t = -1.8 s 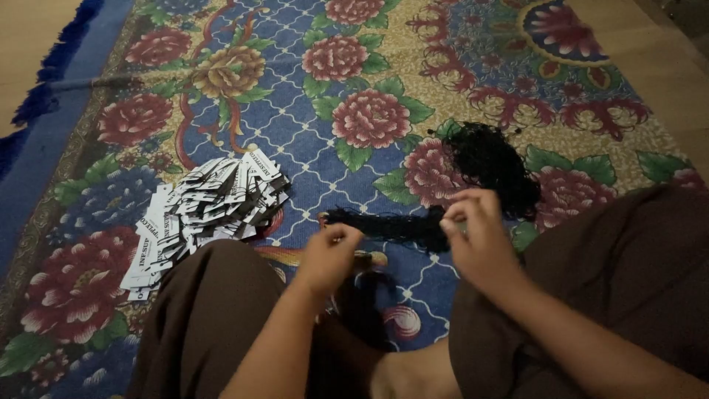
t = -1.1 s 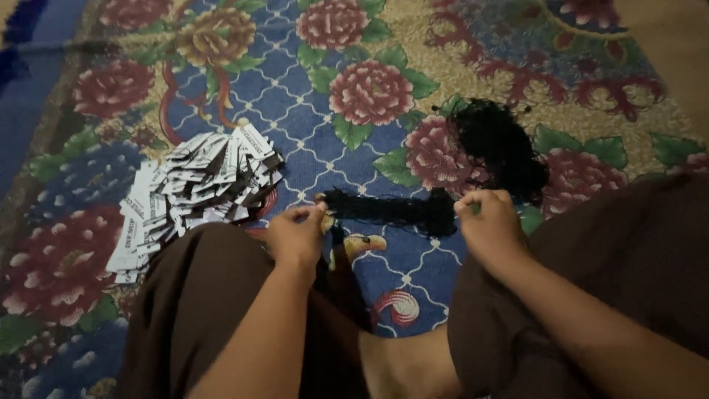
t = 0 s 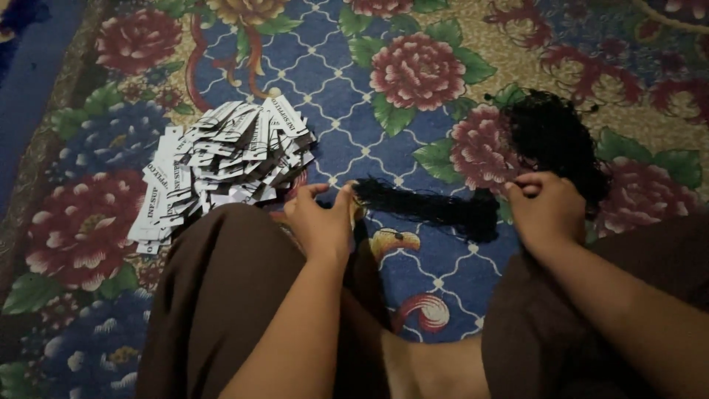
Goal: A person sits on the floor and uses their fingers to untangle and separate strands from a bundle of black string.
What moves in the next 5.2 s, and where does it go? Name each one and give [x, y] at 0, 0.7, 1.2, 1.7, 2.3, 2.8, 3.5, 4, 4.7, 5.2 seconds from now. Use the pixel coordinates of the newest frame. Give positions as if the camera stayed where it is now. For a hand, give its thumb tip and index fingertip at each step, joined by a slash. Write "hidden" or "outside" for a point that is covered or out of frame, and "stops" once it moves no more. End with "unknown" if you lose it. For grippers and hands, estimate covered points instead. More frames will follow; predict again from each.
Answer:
single black string: hidden [445, 241] [458, 220] [424, 210] [417, 205] hidden hidden hidden hidden hidden
left hand: [349, 187]/[327, 191] [451, 260]/[464, 221] [419, 234]/[422, 241] [343, 210]/[348, 219] [348, 199]/[345, 203] [352, 198]/[338, 205] [349, 204]/[341, 209] [354, 208]/[346, 213] [362, 215]/[346, 216] [367, 215]/[350, 216]
right hand: [512, 189]/[522, 187] [459, 244]/[456, 234] [506, 218]/[500, 218] [505, 215]/[506, 210] [492, 221]/[495, 218] [534, 188]/[536, 183] [553, 181]/[564, 165] [562, 187]/[574, 167] [553, 196]/[557, 180] [616, 192]/[624, 166]

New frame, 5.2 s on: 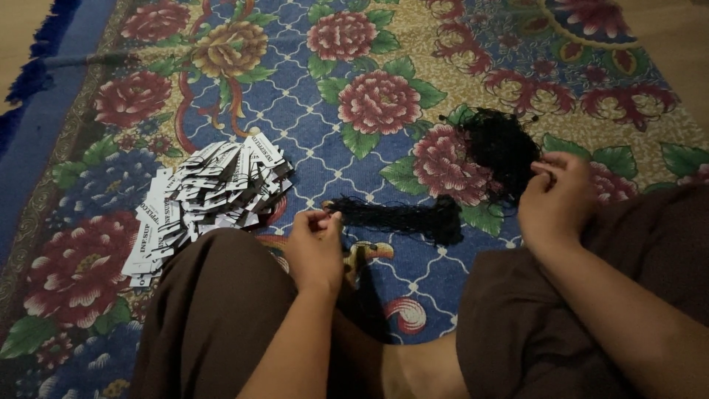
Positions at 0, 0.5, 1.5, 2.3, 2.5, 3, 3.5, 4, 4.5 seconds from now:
single black string: hidden [404, 240] [392, 201] [412, 206] [404, 190] [391, 208] hidden hidden hidden
left hand: [341, 218]/[327, 221] [417, 265]/[421, 222] [336, 207]/[333, 215] [396, 225]/[395, 224] [348, 191]/[348, 196] [336, 213]/[330, 212] [332, 207]/[320, 202] [333, 206]/[321, 198] [409, 239]/[413, 242]
right hand: [550, 180]/[552, 158] [433, 245]/[405, 231] [458, 206]/[451, 195] [444, 201]/[441, 193] [464, 197]/[462, 187] [451, 215]/[446, 207] [475, 212]/[478, 201] [508, 188]/[508, 185] [435, 225]/[434, 217]

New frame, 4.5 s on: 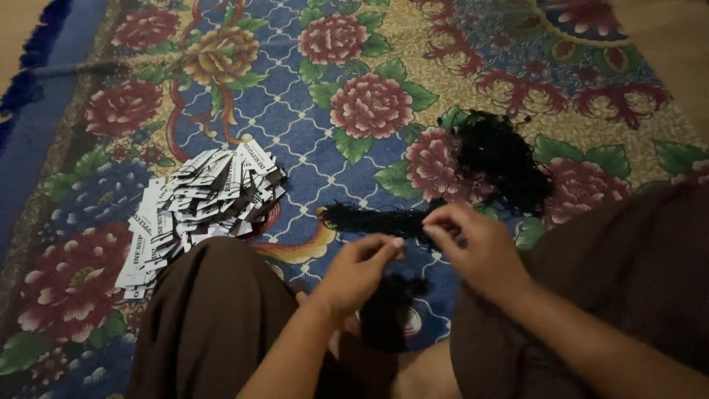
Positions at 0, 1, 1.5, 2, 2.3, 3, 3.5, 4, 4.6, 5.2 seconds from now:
single black string: [413, 236] [422, 261] hidden hidden hidden [411, 270] [412, 264] [403, 247] [396, 222] [390, 223]
left hand: [400, 246]/[405, 249] [416, 267]/[414, 251] [419, 285]/[433, 281] [407, 277]/[414, 273] [371, 254]/[378, 259] [405, 274]/[410, 224] [409, 278]/[410, 271] [390, 258]/[390, 258] [346, 220]/[348, 229] [329, 219]/[326, 223]
right hand: [426, 231]/[425, 223] [421, 256]/[427, 261] [483, 208]/[486, 187] [494, 200]/[499, 185] [477, 208]/[491, 194] [417, 277]/[412, 255] [416, 267]/[415, 249] [423, 254]/[420, 241] [447, 223]/[449, 217] [451, 234]/[453, 227]

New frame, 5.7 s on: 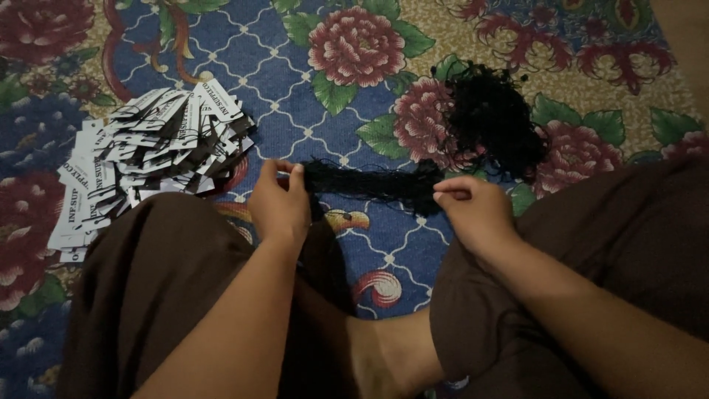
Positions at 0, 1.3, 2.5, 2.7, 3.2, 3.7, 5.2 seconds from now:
single black string: hidden hidden hidden hidden [404, 208] [397, 232] [396, 203]
left hand: [296, 171]/[295, 176] [294, 176]/[279, 185] [329, 191]/[312, 190] [328, 192]/[312, 192] [404, 223]/[401, 179] [408, 246]/[404, 193] [367, 214]/[384, 225]
right hand: [433, 202]/[434, 193] [467, 173]/[453, 152] [450, 172]/[446, 159] [457, 174]/[461, 168] [415, 206]/[416, 197] [402, 237]/[400, 231] [416, 195]/[420, 175]

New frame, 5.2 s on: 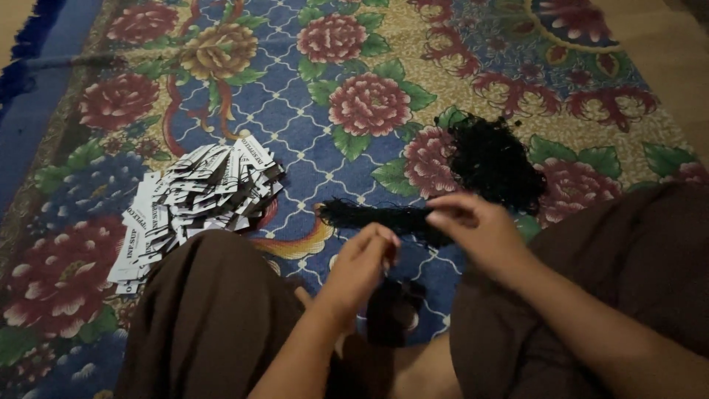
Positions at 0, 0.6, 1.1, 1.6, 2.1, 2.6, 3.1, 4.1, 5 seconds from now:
tangled pile of black string: [494, 162] [494, 162] [494, 162] [494, 162] [494, 162] [494, 162] [505, 148] [510, 161] [510, 161]
single black string: [410, 229] [410, 250] [391, 208] [380, 206] [381, 209] hidden hidden hidden hidden
left hand: [384, 238]/[399, 248] [409, 254]/[411, 264] [349, 213]/[350, 221] [316, 206]/[315, 215] [320, 207]/[315, 210] [316, 202]/[308, 208] [301, 203]/[301, 205] [305, 209]/[304, 211] [389, 241]/[383, 213]
right hand: [428, 222]/[431, 205] [418, 256]/[413, 244] [443, 218]/[442, 206] [447, 216]/[444, 207] [441, 225]/[442, 216] [463, 203]/[465, 197] [501, 188]/[514, 170] [468, 186]/[463, 180] [449, 229]/[442, 220]

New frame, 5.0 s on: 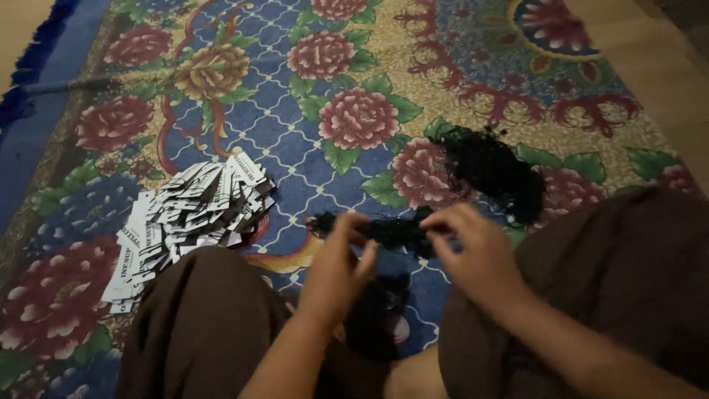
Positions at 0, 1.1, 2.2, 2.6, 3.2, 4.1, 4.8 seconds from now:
single black string: [394, 224] [406, 237] [378, 233] [378, 232] [379, 234] [379, 229] hidden
left hand: [375, 252]/[368, 224] [368, 246]/[378, 252] [316, 234]/[312, 230] [316, 236]/[309, 236] [321, 238]/[316, 243] [321, 237]/[311, 242] [308, 234]/[304, 237]
right hand: [432, 238]/[425, 230] [451, 239]/[439, 232] [442, 238]/[442, 231] [439, 238]/[438, 231] [439, 244]/[437, 236] [447, 236]/[437, 228] [453, 174]/[458, 163]

